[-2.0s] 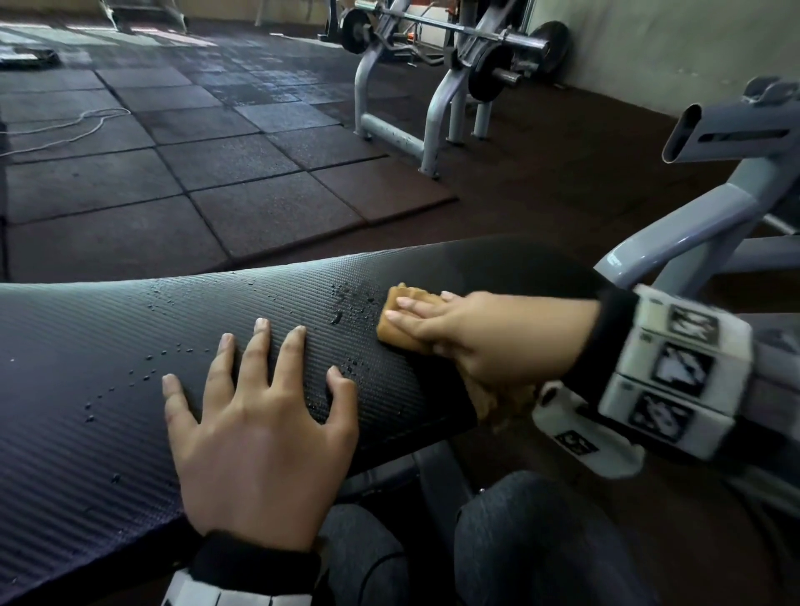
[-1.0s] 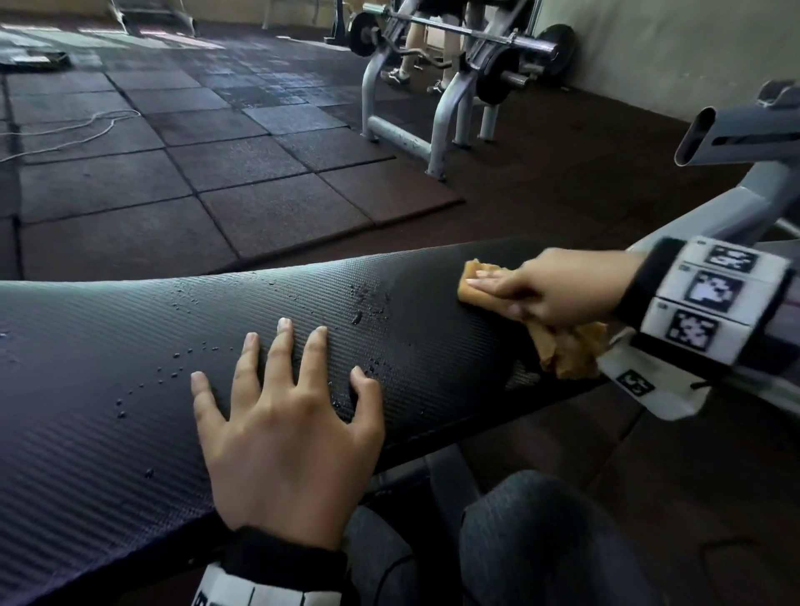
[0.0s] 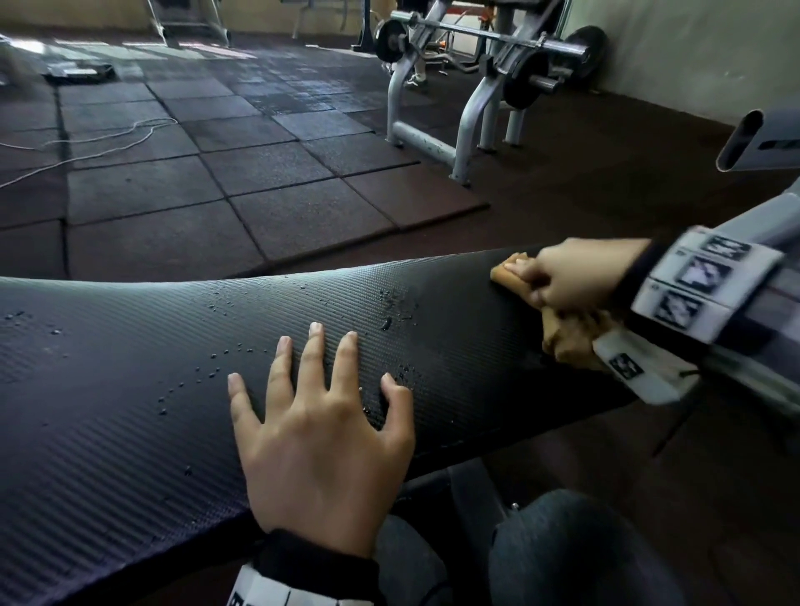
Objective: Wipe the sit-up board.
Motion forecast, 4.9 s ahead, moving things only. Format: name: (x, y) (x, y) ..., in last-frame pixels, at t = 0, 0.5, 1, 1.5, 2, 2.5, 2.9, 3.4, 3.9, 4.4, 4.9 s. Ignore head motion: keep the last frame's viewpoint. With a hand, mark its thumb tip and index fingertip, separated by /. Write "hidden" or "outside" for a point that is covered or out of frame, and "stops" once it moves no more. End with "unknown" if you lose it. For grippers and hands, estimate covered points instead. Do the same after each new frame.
tan cleaning cloth: (550, 315) (464, 298) (480, 269) (504, 271) (479, 287) (444, 274) (389, 298) (382, 281) (428, 274) (428, 305) (401, 354)
left hand: (386, 383)/(350, 344) (388, 384)/(350, 345) (388, 385)/(350, 348) (391, 384)/(351, 345) (391, 384)/(356, 346) (192, 398)/(167, 335) (202, 408)/(180, 363) (205, 403)/(178, 359) (207, 405)/(175, 361) (196, 408)/(167, 351) (196, 406)/(158, 343)
right hand: (520, 289)/(516, 285) (439, 289)/(402, 275) (463, 261)/(431, 255) (488, 274)/(445, 260) (464, 283)/(414, 270) (415, 261)/(397, 262) (382, 298)/(322, 290) (366, 271)/(315, 262) (398, 266)/(368, 261) (418, 301)/(354, 290) (386, 355)/(325, 331)

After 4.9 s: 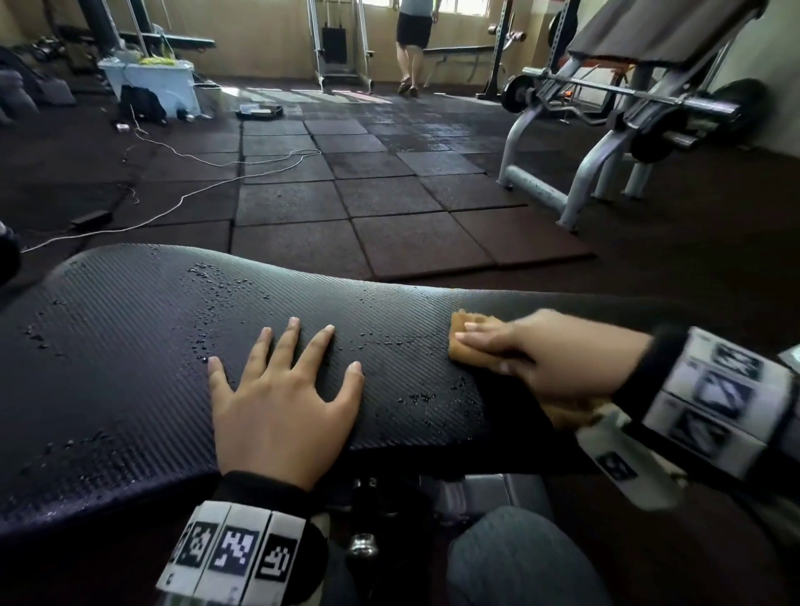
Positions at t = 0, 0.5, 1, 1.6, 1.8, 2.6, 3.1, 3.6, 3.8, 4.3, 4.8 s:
tan cleaning cloth: (506, 365) (524, 342) (571, 360) (557, 380) (559, 352) (532, 382) (452, 387) (526, 362) (465, 368) (512, 376) (421, 363)
left hand: (359, 362)/(332, 316) (362, 361)/(331, 318) (359, 364)/(330, 321) (356, 365)/(327, 323) (358, 364)/(329, 325) (355, 364)/(327, 326) (356, 366)/(329, 324) (355, 364)/(327, 325) (355, 363)/(328, 326) (355, 363)/(328, 330) (250, 382)/(227, 347)
right hand: (493, 363)/(446, 333) (511, 325)/(480, 306) (547, 344)/(511, 319) (547, 371)/(499, 342) (539, 334)/(505, 313) (541, 415)/(515, 366) (459, 422)/(442, 379) (526, 381)/(520, 355) (472, 394)/(462, 359) (520, 405)/(509, 366) (422, 389)/(422, 355)

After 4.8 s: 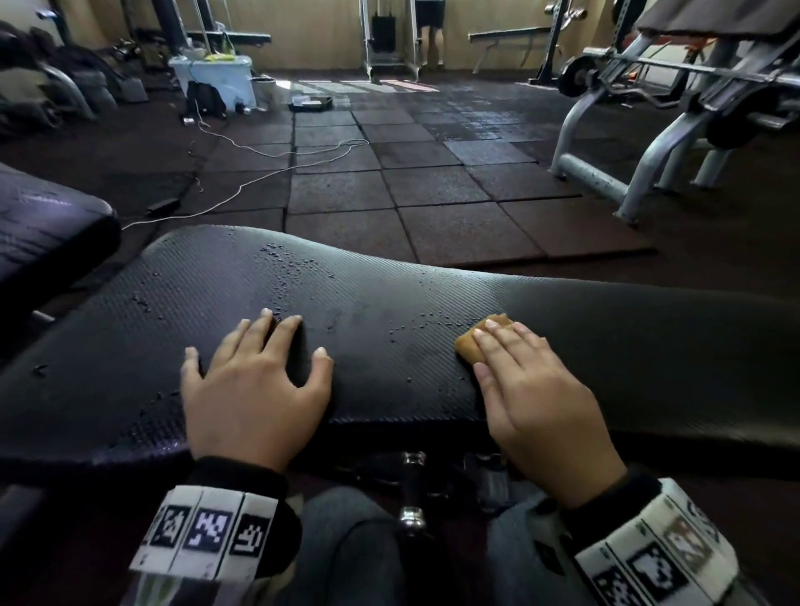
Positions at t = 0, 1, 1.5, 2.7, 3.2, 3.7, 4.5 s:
tan cleaning cloth: (481, 345) (398, 360) (473, 343) (473, 348) (525, 319) (563, 338) (560, 312)
right hand: (483, 369)/(481, 337) (410, 396)/(394, 358) (472, 374)/(461, 347) (457, 343)/(408, 322) (494, 303)/(455, 290) (540, 331)/(487, 311) (532, 299)/(507, 298)

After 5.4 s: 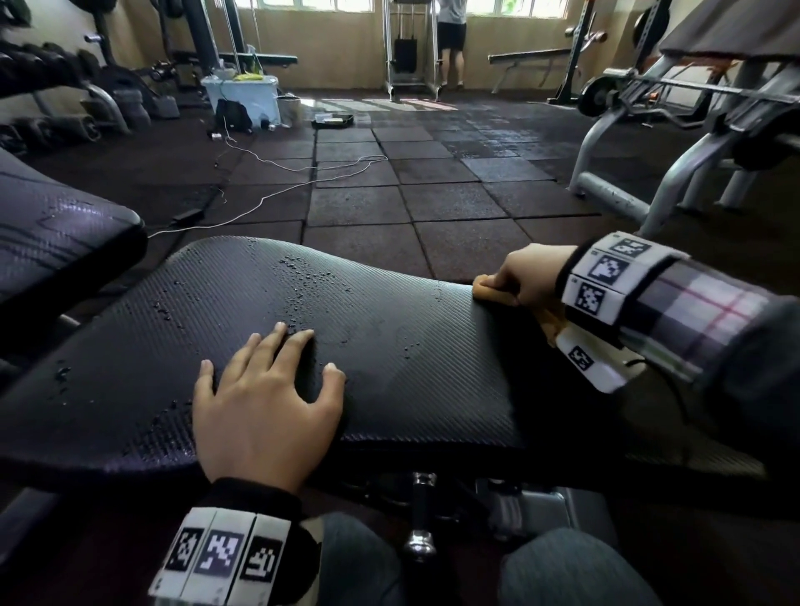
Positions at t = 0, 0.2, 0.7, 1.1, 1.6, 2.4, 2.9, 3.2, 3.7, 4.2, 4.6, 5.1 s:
tan cleaning cloth: (525, 307) (483, 305) (508, 304) (495, 314) (495, 320) (450, 300) (473, 324) (423, 307) (457, 308) (461, 321) (389, 351) (422, 328)
left hand: (332, 369)/(311, 338) (332, 369)/(311, 338) (336, 366)/(313, 335) (333, 363)/(312, 319) (146, 369)/(180, 324) (144, 364)/(171, 320) (136, 366)/(166, 316) (137, 367)/(166, 316) (144, 367)/(168, 327) stops
right hand: (483, 294)/(490, 293) (455, 301)/(432, 292) (476, 292)/(454, 290) (469, 306)/(424, 295) (463, 302)/(452, 279) (427, 289)/(419, 267) (451, 319)/(426, 300) (400, 299)/(388, 286) (436, 297)/(432, 293) (438, 314)/(412, 294) (372, 338)/(330, 316) (383, 305)/(383, 304)

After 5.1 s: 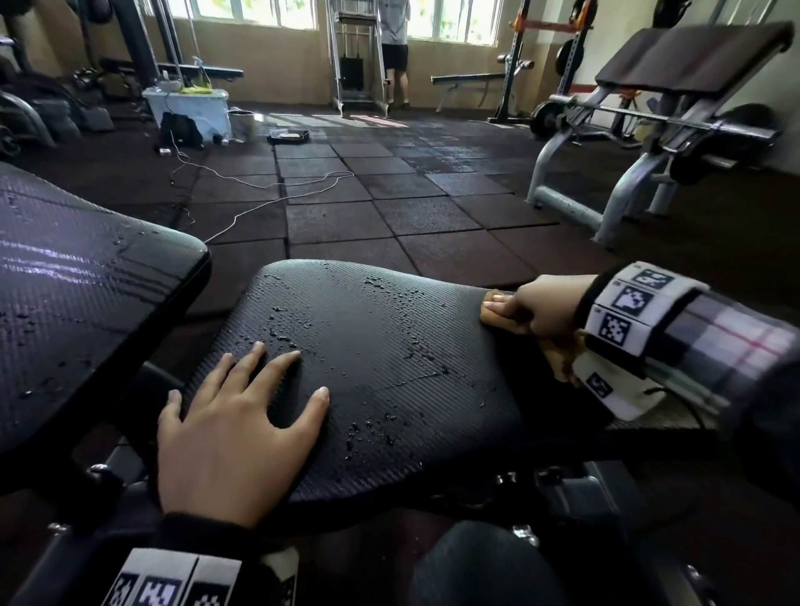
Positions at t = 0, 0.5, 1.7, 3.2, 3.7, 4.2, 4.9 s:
tan cleaning cloth: (538, 335) (576, 349) (508, 417) (510, 418) (400, 439) (419, 383) (415, 384)
left hand: (326, 394)/(300, 352) (325, 394)/(299, 353) (321, 395)/(296, 358) (312, 406)/(290, 367) (288, 411)/(275, 372) stops
right hand: (502, 317)/(485, 316) (551, 339)/(505, 326) (526, 449)/(462, 419) (521, 440)/(492, 397) (417, 468)/(378, 429) (426, 411)/(406, 377) (424, 412)/(403, 383)

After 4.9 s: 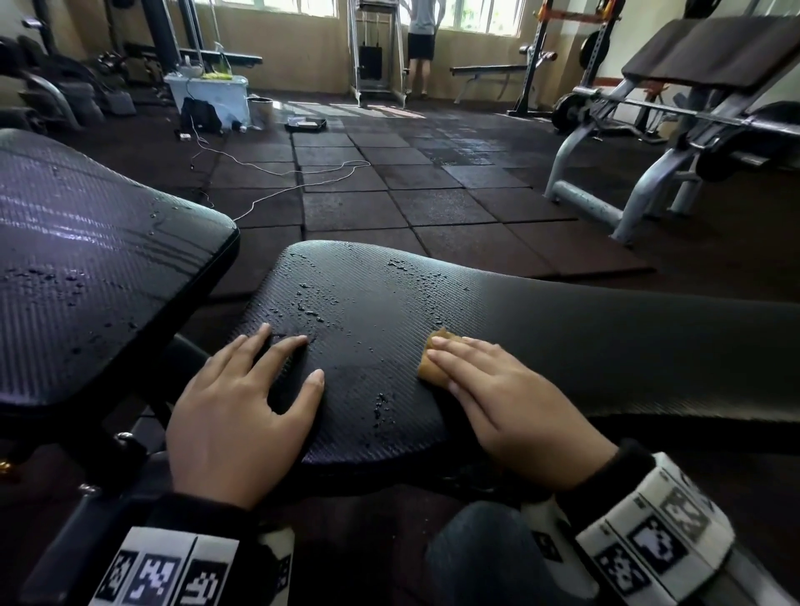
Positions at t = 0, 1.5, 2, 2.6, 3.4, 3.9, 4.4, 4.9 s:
tan cleaning cloth: (440, 360) (514, 351) (535, 368) (507, 356) (476, 292) (453, 312) (487, 328) (499, 313)
right hand: (449, 386)/(427, 360) (481, 324)/(462, 316) (505, 354)/(449, 338) (487, 350)/(431, 337) (456, 275)/(427, 267) (429, 294)/(410, 288) (457, 310)/(428, 297) (473, 294)/(472, 292)

